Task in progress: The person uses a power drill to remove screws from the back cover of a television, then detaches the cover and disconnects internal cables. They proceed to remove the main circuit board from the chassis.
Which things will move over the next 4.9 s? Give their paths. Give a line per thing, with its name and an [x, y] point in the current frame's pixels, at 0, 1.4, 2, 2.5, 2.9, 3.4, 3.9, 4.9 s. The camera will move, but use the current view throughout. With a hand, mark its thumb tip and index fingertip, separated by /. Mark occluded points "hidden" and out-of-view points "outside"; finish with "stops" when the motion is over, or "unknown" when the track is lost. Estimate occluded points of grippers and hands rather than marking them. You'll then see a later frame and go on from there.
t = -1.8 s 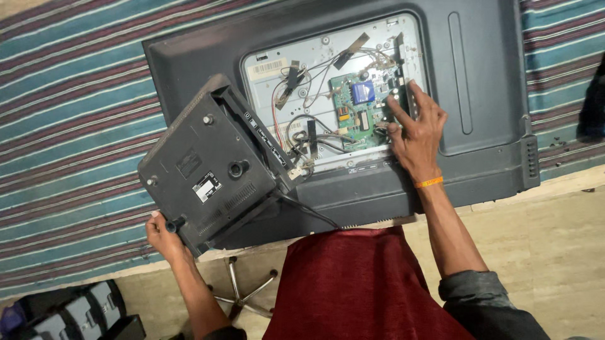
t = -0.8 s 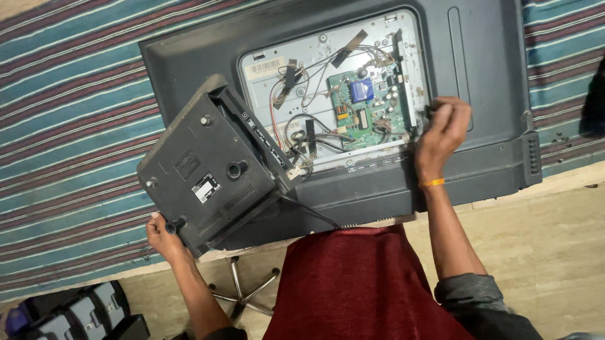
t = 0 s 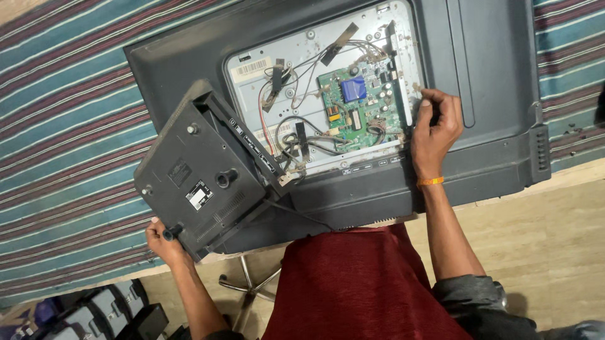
black plastic TV back cover: [205, 171] [211, 172] [212, 171] [211, 171] [216, 165] [214, 171] [197, 181] [60, 242]
black power cord with white connector: [295, 212] [295, 212] [295, 212] [295, 212] [295, 212] [300, 208] [309, 202] [185, 225]
left hand: [154, 220]/[164, 223] [158, 221]/[167, 226] [158, 221]/[168, 224] [159, 221]/[169, 225] [162, 217]/[170, 220] [167, 232]/[184, 219] [148, 273]/[167, 242] outside/[92, 301]
right hand: [429, 101]/[425, 94] [423, 100]/[418, 94] [424, 101]/[419, 94] [424, 100]/[420, 92] [435, 100]/[431, 93] [309, 211]/[304, 195] [303, 221]/[295, 206] [280, 308]/[266, 285]

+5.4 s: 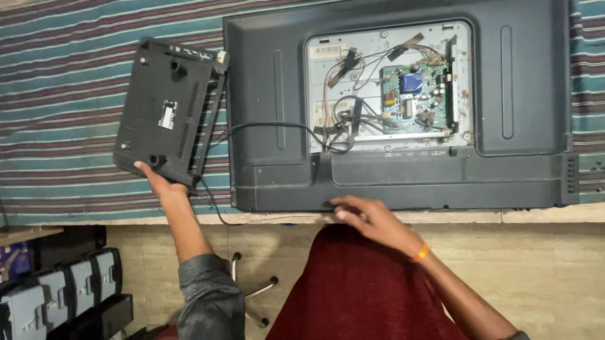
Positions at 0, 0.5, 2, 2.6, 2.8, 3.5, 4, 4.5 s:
black plastic TV back cover: [168, 113] [171, 109] [173, 97] stops
black power cord with white connector: [242, 126] [239, 122] [244, 119] [255, 68] [259, 74] [258, 83] [257, 86] [258, 62]
left hand: [135, 162]/[155, 154] [138, 159]/[135, 168] [338, 138]/[339, 135] [309, 97]/[305, 94] [339, 98]/[340, 82] [376, 113]/[369, 111] [370, 112]/[360, 114] [348, 90]/[341, 88]
right hand: [339, 216]/[332, 204] [421, 178]/[416, 170] [344, 144]/[339, 146] [341, 150]/[336, 145] [368, 156]/[365, 149] [378, 156]/[376, 150] stops

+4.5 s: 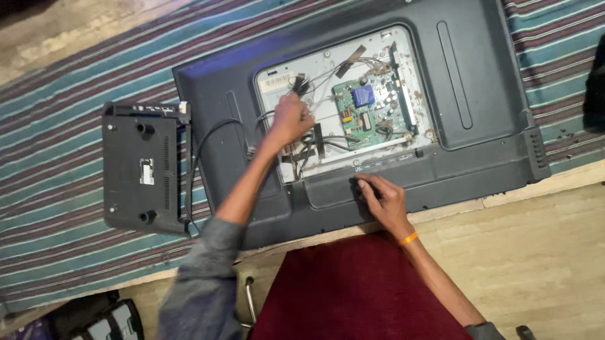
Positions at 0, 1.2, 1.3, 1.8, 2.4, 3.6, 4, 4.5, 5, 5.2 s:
black power cord with white connector: [222, 124] [186, 126] [209, 128] stops
left hand: [318, 120]/[311, 119] [96, 166]/[111, 172] [119, 161]/[121, 161] [325, 181]/[316, 175] [408, 189]/[406, 185] [407, 190]/[404, 187] stops
right hand: [362, 183]/[359, 176] [361, 185]/[358, 178] [366, 185]/[361, 178] [414, 58]/[416, 49] [404, 65]/[403, 58] [398, 69]/[398, 62] [404, 73]/[399, 63] [404, 72]/[397, 68] [415, 75]/[407, 72] [414, 75]/[408, 70]

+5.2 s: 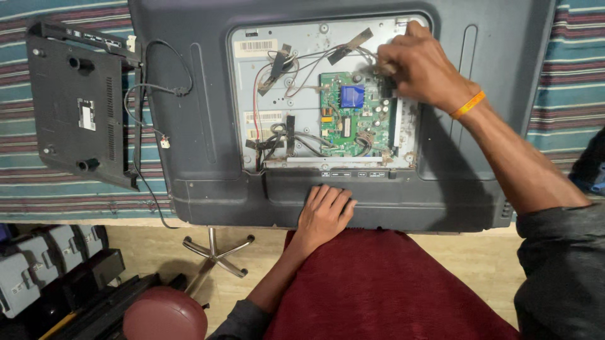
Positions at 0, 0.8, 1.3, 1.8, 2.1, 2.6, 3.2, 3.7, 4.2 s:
right hand: [399, 75]/[393, 70] [387, 74]/[374, 69] [381, 71]/[372, 65] [426, 123]/[422, 123] [434, 142]/[412, 137] [425, 153]/[403, 144] [400, 145]/[403, 143] [398, 143]/[402, 147] [400, 138]/[405, 144]

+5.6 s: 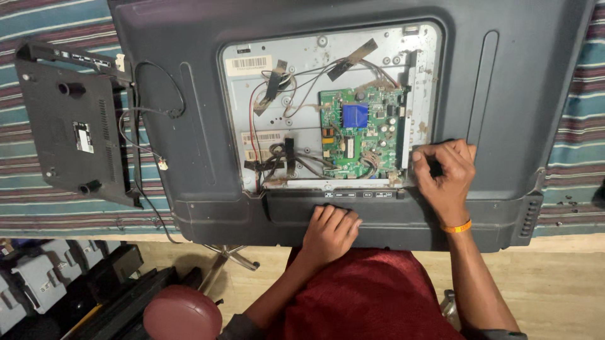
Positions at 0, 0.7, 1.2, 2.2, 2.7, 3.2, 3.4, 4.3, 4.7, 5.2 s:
right hand: [416, 153]/[420, 156] [417, 153]/[420, 157] [416, 152]/[421, 158] [416, 153]/[419, 158] [415, 154]/[419, 158] [416, 154]/[419, 158] [416, 154]/[420, 158] [418, 152]/[421, 157] [379, 192]/[380, 156] [371, 187]/[377, 155]

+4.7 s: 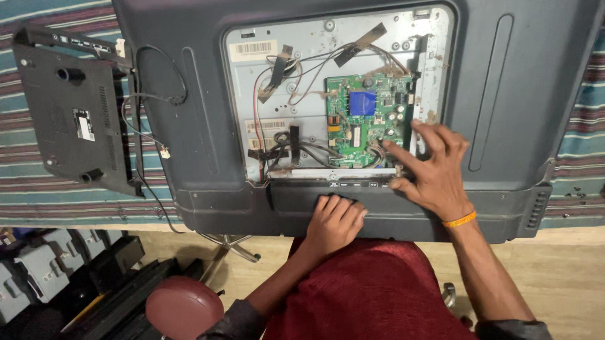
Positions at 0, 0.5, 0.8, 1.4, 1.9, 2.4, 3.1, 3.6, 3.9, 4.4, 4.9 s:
right hand: [387, 182]/[389, 146] [379, 177]/[384, 145] [381, 173]/[390, 140] [386, 166]/[395, 136] [388, 165]/[394, 133] [392, 161]/[396, 135] [430, 157]/[415, 137] [423, 150]/[420, 133] [393, 157]/[402, 136] [433, 131]/[438, 133] [435, 129]/[436, 128]

